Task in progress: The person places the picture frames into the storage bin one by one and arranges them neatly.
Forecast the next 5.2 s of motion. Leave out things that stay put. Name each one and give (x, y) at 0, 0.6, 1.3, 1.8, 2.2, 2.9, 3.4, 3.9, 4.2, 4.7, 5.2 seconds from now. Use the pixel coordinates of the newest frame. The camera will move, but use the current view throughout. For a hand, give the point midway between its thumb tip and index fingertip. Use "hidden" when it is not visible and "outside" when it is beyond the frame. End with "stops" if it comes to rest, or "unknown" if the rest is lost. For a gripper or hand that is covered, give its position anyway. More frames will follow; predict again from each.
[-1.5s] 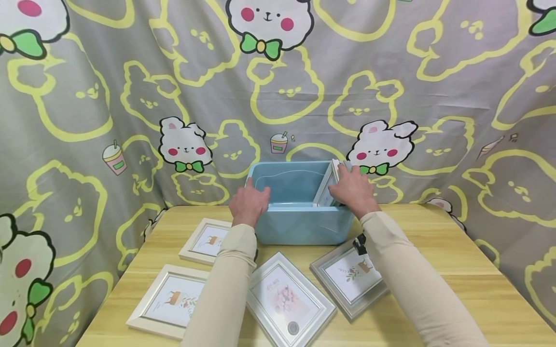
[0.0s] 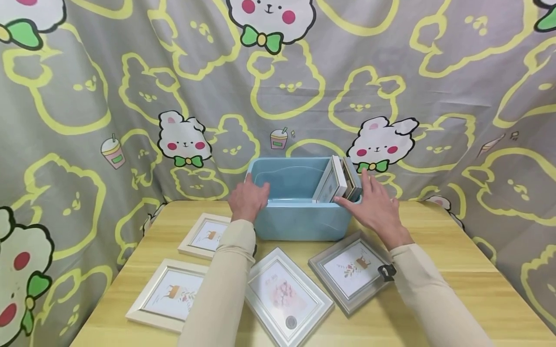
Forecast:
right hand: (354, 183) (357, 191) (363, 223) (363, 239) (362, 245) (371, 243) stops

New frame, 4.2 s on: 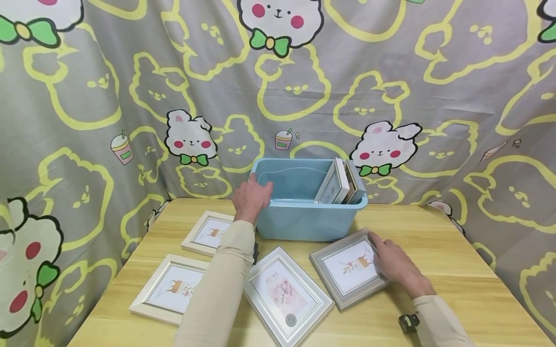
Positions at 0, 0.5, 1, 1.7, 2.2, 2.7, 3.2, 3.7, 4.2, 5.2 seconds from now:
gray picture frame with deer print: (352, 267) (353, 267) (354, 267) (357, 266) (357, 266) (353, 265) (345, 266) (337, 266) (329, 266) (331, 256)
silver picture frame with pink print: (286, 295) (286, 295) (286, 295) (283, 296) (282, 296) (280, 296) (276, 296) stops
right hand: (375, 244) (376, 244) (375, 245) (379, 245) (381, 244) (378, 242) (369, 239) (357, 238) (342, 240) (337, 233)

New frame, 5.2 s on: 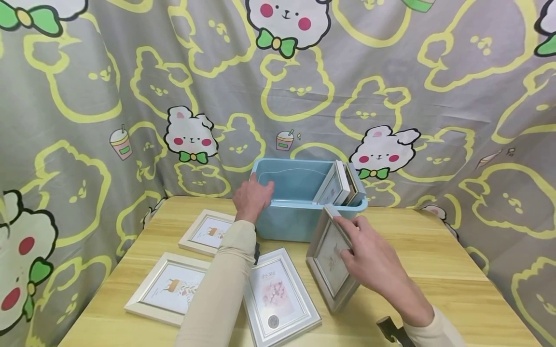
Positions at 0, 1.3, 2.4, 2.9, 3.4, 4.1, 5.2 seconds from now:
gray picture frame with deer print: (335, 256) (353, 229) (353, 204) (354, 192) (352, 183) (353, 170) (348, 156)
right hand: (341, 234) (369, 201) (374, 169) (376, 157) (372, 148) (374, 135) (374, 125)

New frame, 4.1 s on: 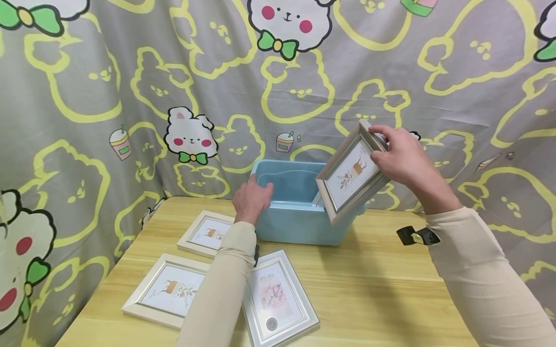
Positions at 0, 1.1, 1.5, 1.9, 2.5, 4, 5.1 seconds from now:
gray picture frame with deer print: (354, 173) (348, 158) (346, 160) (348, 164) (346, 168) (338, 177) (331, 183)
right hand: (374, 138) (374, 127) (372, 130) (372, 137) (370, 142) (358, 151) (348, 159)

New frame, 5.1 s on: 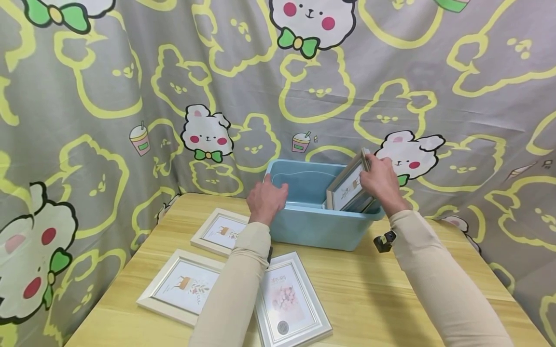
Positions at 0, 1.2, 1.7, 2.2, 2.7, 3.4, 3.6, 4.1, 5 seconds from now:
gray picture frame with deer print: (349, 186) (343, 190) (341, 190) (340, 192) (338, 192) (337, 193) (337, 194) (336, 194) (341, 193)
right hand: (368, 162) (358, 169) (355, 172) (353, 175) (353, 179) (350, 184) (350, 185) (348, 185) (326, 193)

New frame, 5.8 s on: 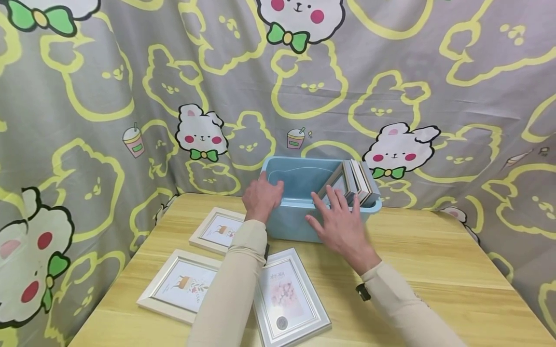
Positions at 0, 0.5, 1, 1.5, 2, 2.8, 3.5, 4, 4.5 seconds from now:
right hand: (311, 206) (302, 215) (290, 228) (283, 238) (274, 250) (270, 260) stops

